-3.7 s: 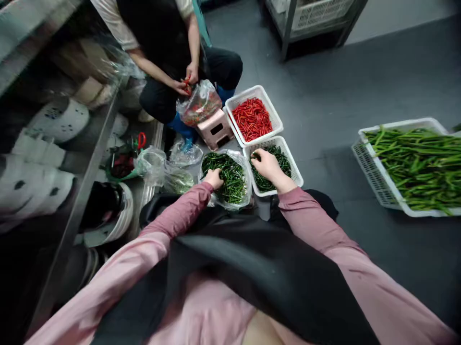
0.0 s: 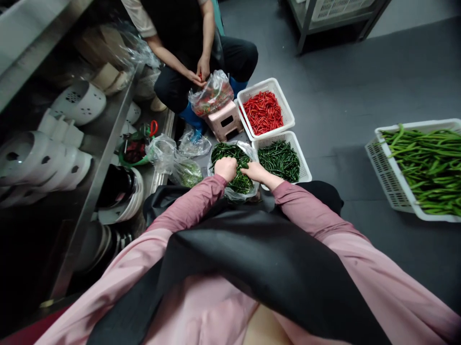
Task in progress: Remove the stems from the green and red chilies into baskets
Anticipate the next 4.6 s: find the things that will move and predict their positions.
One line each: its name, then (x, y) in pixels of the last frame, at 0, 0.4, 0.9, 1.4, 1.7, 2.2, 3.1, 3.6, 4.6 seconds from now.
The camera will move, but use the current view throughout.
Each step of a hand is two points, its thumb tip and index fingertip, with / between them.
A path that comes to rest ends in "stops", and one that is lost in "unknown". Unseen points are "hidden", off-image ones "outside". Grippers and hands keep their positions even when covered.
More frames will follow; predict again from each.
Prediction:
handful of green chilies: (245, 167) (251, 157) (242, 168) (257, 156) (254, 157) (248, 161) (256, 157) hidden hidden
left hand: (234, 164)/(233, 165) (235, 187)/(235, 186) (236, 163)/(234, 167) (225, 172)/(226, 170) (229, 176)/(226, 174) (236, 168)/(234, 170) (237, 159)/(239, 159) (236, 184)/(239, 181) (246, 183)/(242, 181)
right hand: (241, 170)/(243, 173) (244, 161)/(246, 160) (235, 169)/(238, 170) (249, 161)/(251, 159) (244, 160)/(251, 159) (240, 164)/(241, 162) (247, 158)/(250, 157) unknown

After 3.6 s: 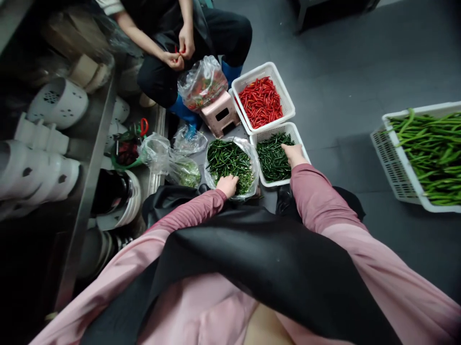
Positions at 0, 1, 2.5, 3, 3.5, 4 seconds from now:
handful of green chilies: hidden hidden hidden (233, 178) (259, 158) (249, 163)
left hand: (234, 184)/(237, 180) (244, 182)/(240, 181) (229, 163)/(228, 167) (227, 175)/(226, 177) (236, 167)/(240, 167) (237, 167)/(238, 168)

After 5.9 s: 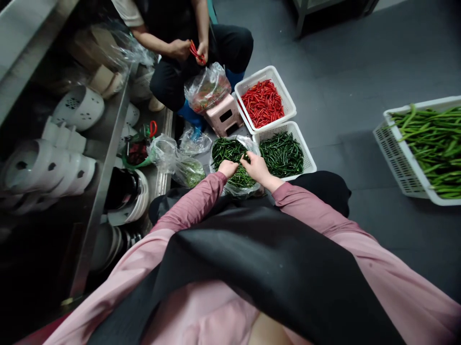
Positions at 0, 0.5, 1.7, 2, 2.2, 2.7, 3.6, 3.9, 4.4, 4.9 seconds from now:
handful of green chilies: (246, 159) (260, 149) (248, 155) (258, 149) (255, 159) (257, 159) (246, 158) stops
left hand: (237, 164)/(238, 172) (239, 169)/(240, 169) (243, 164)/(238, 169) (237, 164)/(234, 168) (240, 167)/(241, 169) (239, 167)/(242, 167) (242, 162)/(238, 160) (243, 164)/(238, 164) (242, 169)/(238, 172) (243, 169)/(242, 171)
right hand: (241, 159)/(245, 159) (251, 150)/(256, 149) (238, 160)/(243, 156) (248, 152)/(252, 149) (246, 152)/(252, 150) (250, 146)/(256, 149) (240, 153)/(246, 153) (239, 152)/(244, 152) (243, 150)/(247, 152) (237, 156)/(242, 155)

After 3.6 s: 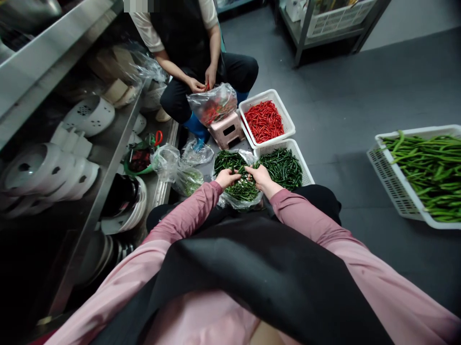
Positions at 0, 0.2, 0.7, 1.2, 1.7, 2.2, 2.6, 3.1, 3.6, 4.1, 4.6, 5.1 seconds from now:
handful of green chilies: (248, 172) (249, 168) (249, 173) (249, 171) (256, 166) (264, 175) (265, 176) (246, 170) (245, 175) (248, 174) (275, 168) hidden
left hand: (244, 176)/(240, 174) (245, 178)/(240, 178) (244, 183)/(239, 186) (244, 183)/(243, 185) (236, 187)/(238, 187) (249, 181)/(251, 182) (250, 181)/(252, 182) (239, 169)/(234, 169) (238, 165)/(238, 172) (244, 185)/(243, 190) (240, 182)/(241, 181) (248, 178)/(249, 177)
right hand: (242, 168)/(248, 168) (242, 166)/(246, 166) (245, 165)/(249, 167) (240, 170)/(245, 169) (248, 170)/(250, 166) (258, 165)/(261, 164) (257, 165)/(262, 166) (239, 175)/(242, 171) (238, 178)/(239, 176) (240, 174)/(242, 173) (272, 157)/(273, 158) (284, 161)/(285, 162)

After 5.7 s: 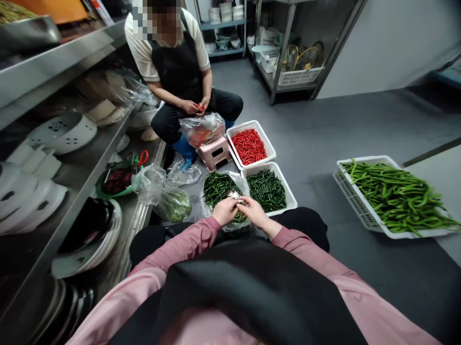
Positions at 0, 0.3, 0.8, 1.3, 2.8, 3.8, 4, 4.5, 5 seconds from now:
handful of green chilies: (238, 202) (237, 216) (247, 216) (243, 219) (256, 192) (255, 187) (247, 193) (230, 197) (227, 198)
left hand: (237, 207)/(239, 203) (237, 224)/(236, 224) (244, 231)/(242, 237) (243, 219)/(240, 229) (235, 207)/(233, 206) (236, 196)/(233, 194) (231, 197)/(229, 195) (232, 202)/(228, 191) (228, 199)/(228, 193)
right hand: (237, 206)/(237, 203) (236, 213)/(241, 221) (243, 210)/(245, 213) (242, 208)/(245, 209) (255, 183)/(256, 185) (249, 180)/(250, 180) (237, 189)/(241, 189) (227, 196)/(231, 196) (230, 191)/(238, 194)

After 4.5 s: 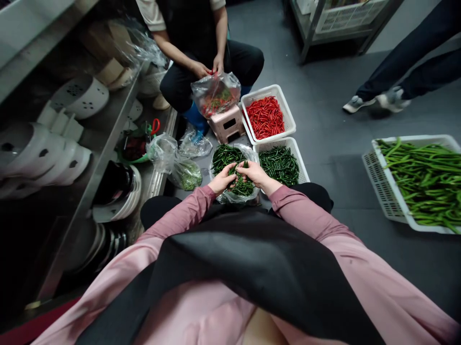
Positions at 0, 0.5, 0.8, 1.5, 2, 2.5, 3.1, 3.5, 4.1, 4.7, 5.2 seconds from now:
handful of green chilies: (238, 170) (235, 170) (239, 172) (239, 174) (244, 171) (252, 170) (254, 173) (242, 181) (250, 184) hidden hidden
left hand: (240, 175)/(237, 164) (235, 171)/(237, 165) (239, 171)/(239, 171) (240, 169)/(241, 166) (243, 173)/(241, 176) (243, 170)/(238, 174) (234, 168)/(238, 173) (238, 172)/(240, 177) (242, 175)/(241, 179) (255, 173)/(259, 167) (252, 167)/(250, 168)
right hand: (235, 168)/(239, 169) (239, 163)/(247, 168) (238, 160)/(241, 165) (234, 169)/(238, 170) (242, 162)/(243, 164) (242, 167)/(244, 165) (246, 165)/(247, 167) (235, 184)/(237, 181) (246, 181)/(249, 178) (253, 160)/(255, 158) (257, 158)/(257, 158)

